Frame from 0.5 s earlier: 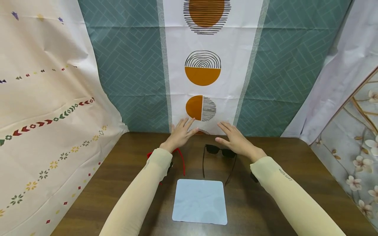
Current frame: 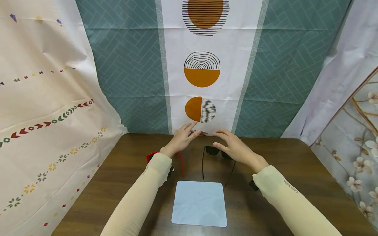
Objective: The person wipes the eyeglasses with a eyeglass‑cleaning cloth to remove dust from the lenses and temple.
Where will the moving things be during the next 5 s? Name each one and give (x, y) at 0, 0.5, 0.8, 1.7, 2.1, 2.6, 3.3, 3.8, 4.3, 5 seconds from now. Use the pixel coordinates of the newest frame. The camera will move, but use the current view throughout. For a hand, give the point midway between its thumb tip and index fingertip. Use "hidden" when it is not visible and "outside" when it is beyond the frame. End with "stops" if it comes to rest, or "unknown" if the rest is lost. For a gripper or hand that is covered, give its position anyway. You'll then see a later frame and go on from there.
left hand: (197, 127) (197, 129) (198, 131) (204, 144) (205, 145) (203, 146) (204, 148) (204, 149) (205, 150) (207, 147)
right hand: (211, 139) (207, 150) (204, 159) (197, 183) (195, 190) (195, 197) (195, 199) (196, 198) (196, 195) (199, 186)

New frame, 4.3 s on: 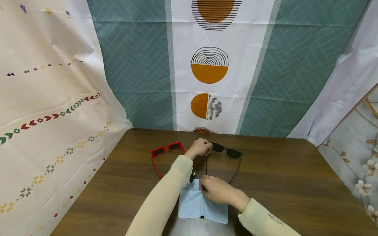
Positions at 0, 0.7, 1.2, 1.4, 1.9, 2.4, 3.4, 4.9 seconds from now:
black sunglasses: (226, 149) (226, 149) (226, 148) (226, 149) (227, 148) (227, 147) (220, 141) (215, 148)
light blue cleaning cloth: (203, 200) (206, 194) (210, 189) (211, 188) (212, 189) (213, 186) (213, 179) (229, 160)
left hand: (210, 148) (212, 144) (212, 145) (213, 144) (216, 141) (218, 139) (214, 133) (208, 134)
right hand: (200, 192) (204, 183) (208, 177) (209, 176) (208, 176) (210, 174) (214, 172) (226, 147)

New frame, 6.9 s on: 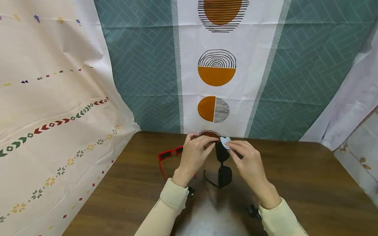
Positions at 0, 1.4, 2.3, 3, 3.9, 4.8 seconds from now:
light blue cleaning cloth: (226, 142) (223, 147) (241, 153) (224, 143) (243, 158) (231, 142)
left hand: (215, 142) (209, 137) (214, 141) (216, 143) (210, 137) (216, 140)
right hand: (225, 148) (219, 157) (240, 143) (224, 151) (238, 145) (231, 149)

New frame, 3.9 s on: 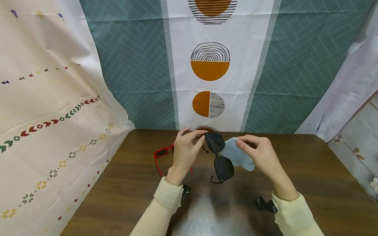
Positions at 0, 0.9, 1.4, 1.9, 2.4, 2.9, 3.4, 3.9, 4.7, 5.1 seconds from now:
black sunglasses: (218, 155) (223, 161) (219, 157) (216, 155) (226, 165) (230, 165) (225, 160) (220, 155) (216, 144) (214, 145)
light blue cleaning cloth: (237, 154) (225, 139) (227, 146) (238, 162) (234, 146) (222, 141) (224, 149) (240, 160) (220, 148) (221, 154)
left hand: (204, 134) (210, 137) (205, 133) (204, 132) (215, 141) (215, 141) (209, 136) (205, 133) (197, 131) (194, 130)
right hand: (233, 142) (226, 146) (227, 152) (232, 150) (232, 139) (220, 149) (224, 158) (234, 150) (218, 158) (220, 164)

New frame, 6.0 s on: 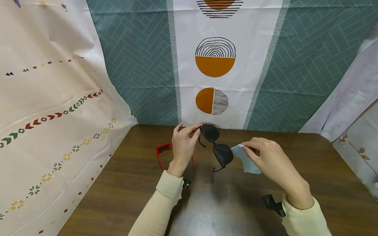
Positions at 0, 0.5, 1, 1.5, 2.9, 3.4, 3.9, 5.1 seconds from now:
black sunglasses: (215, 144) (219, 146) (215, 144) (212, 141) (217, 144) (213, 141) (209, 138) (216, 135)
light blue cleaning cloth: (246, 159) (222, 143) (221, 146) (226, 153) (223, 142) (227, 145) (230, 152) (242, 148)
left hand: (199, 127) (201, 128) (197, 126) (194, 124) (199, 126) (194, 125) (190, 123) (194, 127)
right hand: (240, 149) (223, 149) (221, 155) (226, 162) (223, 151) (228, 152) (228, 155) (243, 137)

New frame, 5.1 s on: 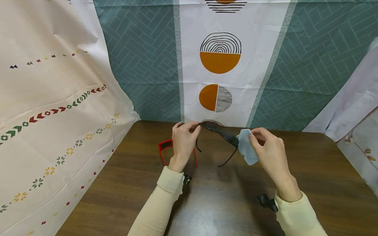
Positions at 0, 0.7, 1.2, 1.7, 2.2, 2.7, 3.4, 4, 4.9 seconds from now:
black sunglasses: (220, 132) (227, 148) (227, 140) (221, 130) (223, 127) (227, 128) (231, 133) (228, 145) (225, 147)
light blue cleaning cloth: (247, 146) (228, 141) (245, 149) (243, 146) (239, 144) (246, 143) (249, 142) (244, 142) (242, 140)
left hand: (198, 124) (210, 129) (206, 127) (200, 125) (200, 126) (206, 128) (212, 134) (225, 146) (224, 150)
right hand: (248, 135) (228, 147) (237, 141) (249, 136) (242, 138) (247, 134) (254, 133) (245, 137) (244, 135)

